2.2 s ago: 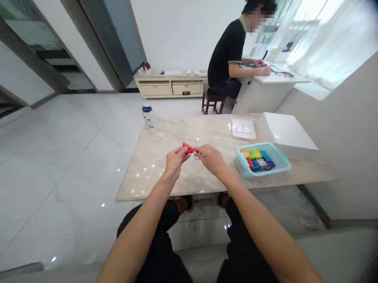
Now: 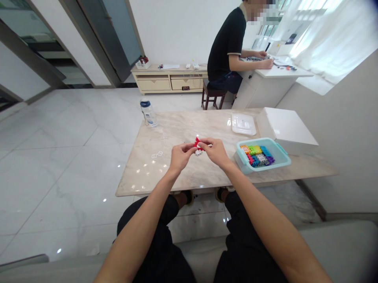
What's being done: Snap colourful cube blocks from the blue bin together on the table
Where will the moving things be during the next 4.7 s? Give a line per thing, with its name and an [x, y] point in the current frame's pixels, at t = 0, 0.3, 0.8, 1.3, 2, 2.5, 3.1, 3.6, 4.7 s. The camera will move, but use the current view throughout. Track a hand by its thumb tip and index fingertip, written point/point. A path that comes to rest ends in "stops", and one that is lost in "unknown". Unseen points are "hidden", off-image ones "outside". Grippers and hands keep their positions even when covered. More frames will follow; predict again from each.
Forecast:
red snap block assembly: [198, 144] [197, 146] [195, 145] [198, 143] [196, 143] [195, 143] [190, 141] [191, 141] [268, 145]
left hand: [198, 147]/[197, 145] [197, 147]/[195, 145] [197, 147]/[195, 146] [197, 147]/[195, 145] [196, 146]/[195, 144] [194, 145]/[192, 144] [190, 142]/[188, 142] [191, 142]/[189, 141] [241, 159]/[240, 155]
right hand: [198, 143]/[196, 142] [197, 145]/[195, 144] [196, 148]/[196, 148] [197, 146]/[194, 147] [196, 146]/[195, 147] [197, 143]/[195, 143] [194, 148]/[193, 147] [195, 146]/[194, 146] [268, 146]/[265, 148]

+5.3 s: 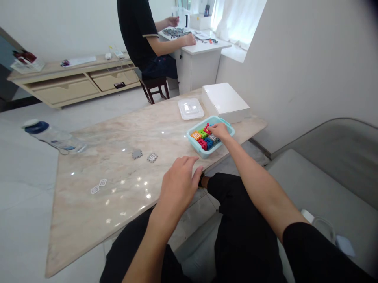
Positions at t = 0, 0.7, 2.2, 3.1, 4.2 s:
grey square snap piece with open centre: [152, 157] [152, 157] [159, 166] hidden [155, 171]
left hand: [201, 167]/[202, 160] [152, 175]/[154, 171] [122, 190]/[126, 189] [128, 188]/[131, 185] [131, 190]/[132, 190]
right hand: [208, 129]/[209, 131] [204, 127]/[205, 127] [160, 165]/[161, 164] [141, 165]/[138, 154] [156, 176]/[157, 172]

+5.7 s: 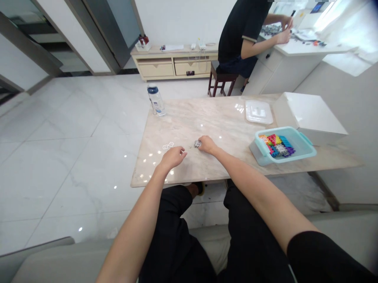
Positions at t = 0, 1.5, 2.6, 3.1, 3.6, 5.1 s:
grey square snap piece with open centre: [198, 144] [245, 137] [245, 134] [247, 136] stops
grey square snap tile: [197, 145] [249, 137] [249, 134] [251, 136] [253, 136] [253, 137]
left hand: [186, 154]/[185, 152] [246, 138]/[243, 138] [245, 137]/[243, 138] [249, 136]/[245, 134] [254, 137]/[248, 135] [255, 140]/[248, 135]
right hand: [200, 147]/[199, 145] [242, 143]/[244, 126] [246, 142]/[246, 130] [252, 134]/[246, 132] stops

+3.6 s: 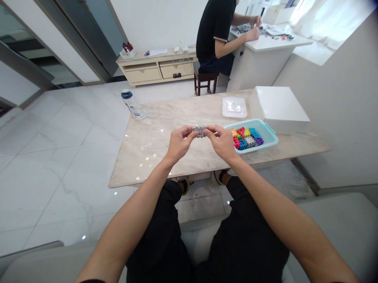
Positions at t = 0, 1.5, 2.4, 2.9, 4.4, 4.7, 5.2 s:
grey square snap piece with open centre: [200, 132] [201, 133] [200, 134] [201, 133] [215, 138] [225, 137] hidden
grey square snap tile: [197, 131] [198, 133] [198, 133] [198, 133] [214, 138] [223, 137] hidden
left hand: [201, 132]/[200, 131] [202, 135]/[201, 131] [199, 131]/[200, 131] [200, 132]/[201, 132] [216, 136]/[211, 136] [223, 134]/[218, 132] [226, 136]/[222, 125]
right hand: [204, 129]/[203, 128] [204, 131]/[202, 127] [203, 131]/[203, 129] [203, 132]/[204, 130] [212, 142]/[211, 132] [226, 142]/[224, 131] [251, 139]/[259, 137]

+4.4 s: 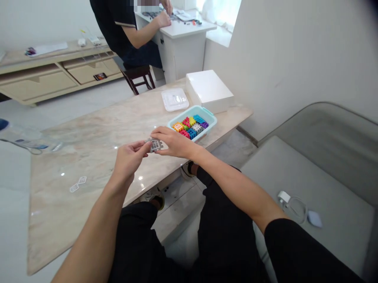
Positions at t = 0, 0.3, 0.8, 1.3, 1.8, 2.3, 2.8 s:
grey square snap piece with open centre: [156, 145] [166, 140] hidden hidden hidden hidden hidden
grey square snap tile: [154, 145] [165, 140] hidden hidden hidden hidden hidden
left hand: [154, 143]/[152, 144] [162, 138]/[159, 137] [162, 141]/[154, 130] [131, 152]/[128, 143] [110, 234]/[115, 225] outside/[95, 265] [122, 266]/[102, 254]
right hand: [154, 151]/[148, 141] [169, 144]/[162, 134] [197, 129]/[203, 124] unknown

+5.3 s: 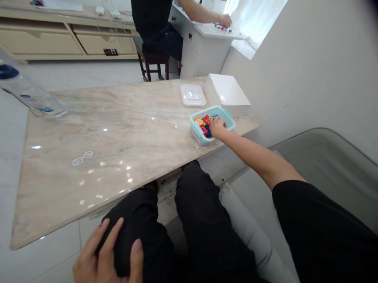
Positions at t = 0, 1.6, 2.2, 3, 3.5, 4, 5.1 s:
stack of grey snap pieces: hidden hidden hidden hidden hidden [213, 128] [148, 139]
right hand: [210, 131]/[211, 121] [215, 128]/[212, 118] [213, 130]/[214, 127] [213, 138]/[210, 129] [214, 139]/[211, 133] [218, 132]/[212, 130] [138, 137]/[139, 136]

